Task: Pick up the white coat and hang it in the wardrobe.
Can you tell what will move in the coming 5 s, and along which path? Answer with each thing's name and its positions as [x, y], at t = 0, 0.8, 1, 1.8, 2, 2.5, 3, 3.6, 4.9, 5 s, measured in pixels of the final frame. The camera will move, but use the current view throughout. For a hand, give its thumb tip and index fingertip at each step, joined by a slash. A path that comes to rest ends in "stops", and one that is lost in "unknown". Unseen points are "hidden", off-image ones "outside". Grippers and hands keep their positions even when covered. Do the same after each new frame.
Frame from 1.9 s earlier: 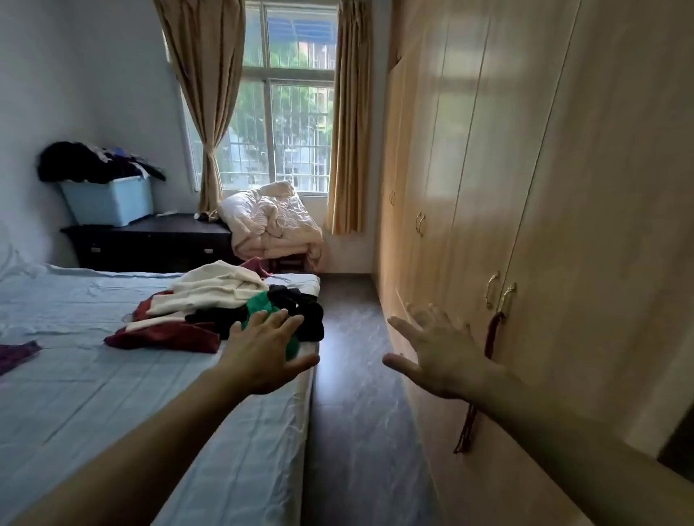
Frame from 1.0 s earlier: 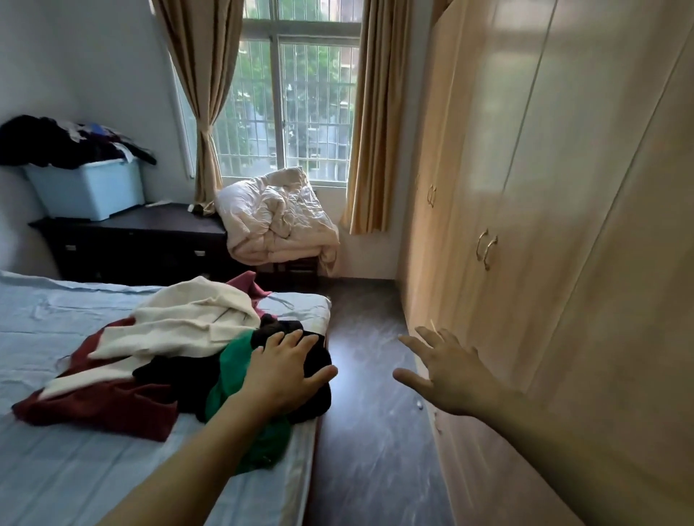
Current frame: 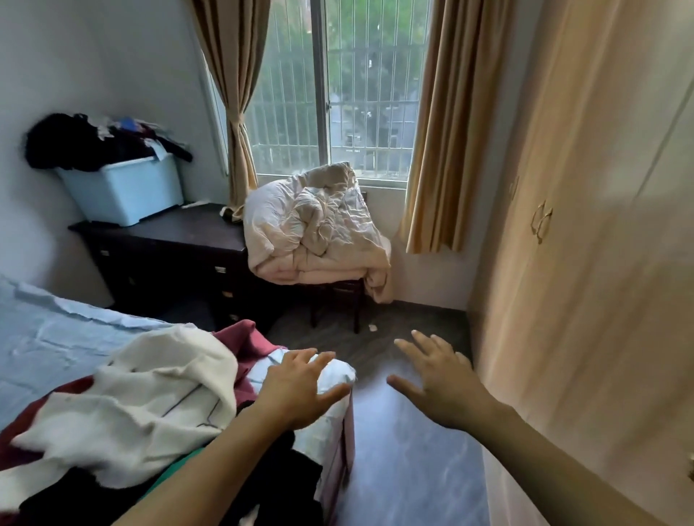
white coat on a purple hanger: [146, 403] [146, 403] [146, 403] [146, 403] [146, 403] [146, 403] [146, 403] [153, 396] [187, 266] [204, 249]
left hand: [348, 384]/[333, 349] [353, 263]/[339, 256] [338, 264]/[320, 262] [272, 292]/[248, 300] [244, 319]/[224, 326] [206, 388]/[192, 392] [179, 451]/[167, 434] [169, 440]/[169, 437] [150, 209]/[127, 197] [160, 198]/[143, 183]
right hand: [385, 374]/[395, 337] [372, 255]/[370, 244] [355, 250]/[348, 242] [287, 274]/[270, 271] [263, 292]/[247, 291] [237, 349]/[225, 356] [236, 378]/[213, 387] [228, 388]/[218, 390] [202, 189]/[199, 186] [216, 174]/[213, 170]

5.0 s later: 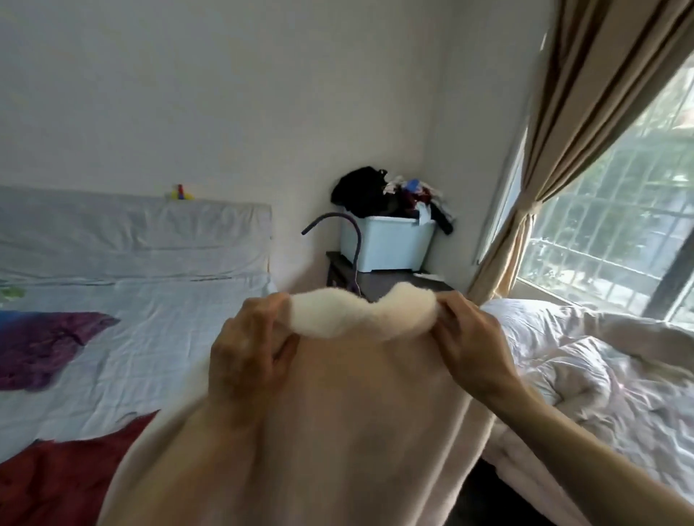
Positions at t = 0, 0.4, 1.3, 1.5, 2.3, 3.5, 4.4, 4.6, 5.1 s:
white coat on a purple hanger: [347, 412] [493, 409] outside outside outside hidden hidden hidden hidden
left hand: [295, 329]/[282, 294] [430, 317]/[438, 282] outside outside outside unknown
right hand: [431, 317]/[430, 306] [604, 322]/[611, 313] outside outside unknown

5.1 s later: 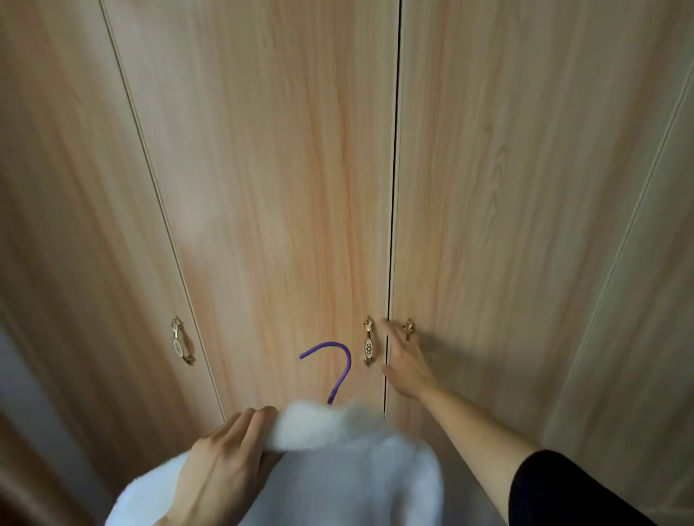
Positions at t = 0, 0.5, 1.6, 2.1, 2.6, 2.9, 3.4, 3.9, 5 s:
white coat on a purple hanger: [325, 477] outside outside outside outside outside outside [487, 408] outside
wooden wardrobe door with brass handle: [510, 228] [513, 289] outside outside stops
wooden wardrobe door with brass handle: [276, 217] [276, 217] [276, 217] [276, 217] [276, 217] [276, 217] [276, 217] [274, 172] [251, 235]
left hand: [289, 430]/[278, 416] [309, 470]/[306, 446] outside outside outside/[595, 486] [584, 519]/[574, 456] [496, 349]/[482, 307] [409, 273]/[400, 249] [374, 371]/[370, 324]
right hand: [389, 364]/[379, 321] [440, 446]/[426, 395] outside outside outside outside [668, 464]/[688, 461] [567, 351]/[570, 336] [647, 494]/[673, 480]

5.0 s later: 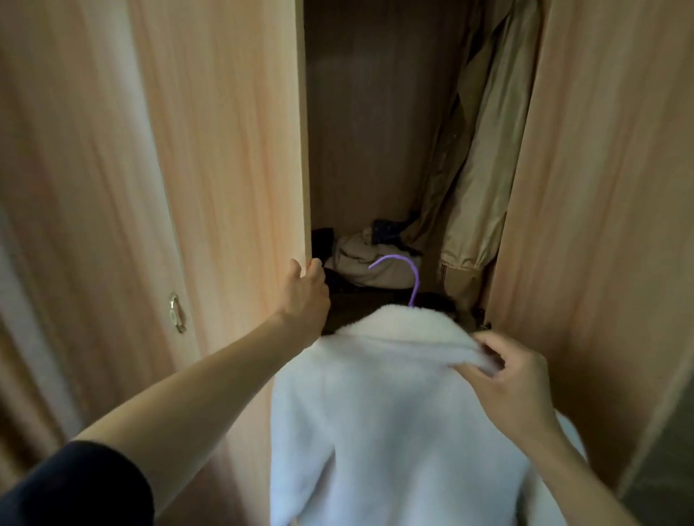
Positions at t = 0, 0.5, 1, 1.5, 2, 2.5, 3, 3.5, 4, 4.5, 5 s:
white coat on a purple hanger: [401, 423] [315, 474] outside outside outside [272, 399] [323, 266] [304, 178] [324, 110] [357, 72] [380, 44]
wooden wardrobe door with brass handle: [233, 217] [163, 204] [27, 185] [12, 182] [15, 195] [15, 195] [15, 195] [15, 195] hidden hidden hidden
left hand: [314, 315]/[315, 285] [212, 360]/[224, 321] [15, 398]/[46, 358] outside/[6, 360] [45, 436]/[78, 399] [193, 328]/[203, 310] [260, 201]/[263, 183] [274, 131]/[275, 115] [313, 67]/[313, 53] [349, 27]/[349, 11] outside
right hand: [456, 367]/[458, 349] [372, 389]/[375, 372] [242, 466]/[227, 454] [175, 483]/[161, 468] [218, 450]/[200, 441] [338, 334]/[330, 320] [384, 205]/[392, 186] [373, 152]/[373, 133] [404, 75]/[405, 56] [429, 24]/[429, 11] outside

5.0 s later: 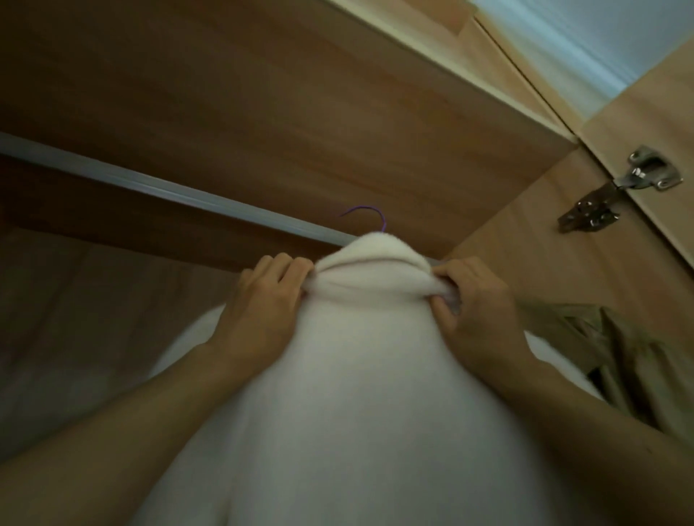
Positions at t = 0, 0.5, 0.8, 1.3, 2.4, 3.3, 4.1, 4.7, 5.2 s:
white coat on a purple hanger: [369, 390] [387, 403] [404, 432] outside stops
left hand: [296, 289]/[304, 276] [323, 314]/[334, 301] [352, 340]/[336, 306] [364, 371]/[333, 324] [402, 477]/[370, 415] outside/[338, 501] unknown
right hand: [437, 298]/[434, 278] [436, 310]/[430, 298] [446, 331]/[438, 302] [442, 427]/[437, 352] outside/[472, 440] outside unknown

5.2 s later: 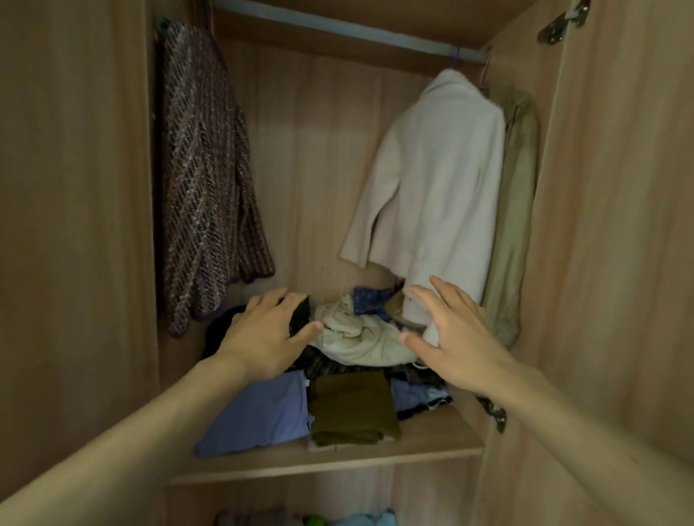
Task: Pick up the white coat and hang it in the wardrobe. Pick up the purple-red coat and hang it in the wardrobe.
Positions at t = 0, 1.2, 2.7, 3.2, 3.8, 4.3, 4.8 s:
left hand: [321, 321]/[304, 290] outside unknown
right hand: [402, 330]/[410, 282] outside unknown

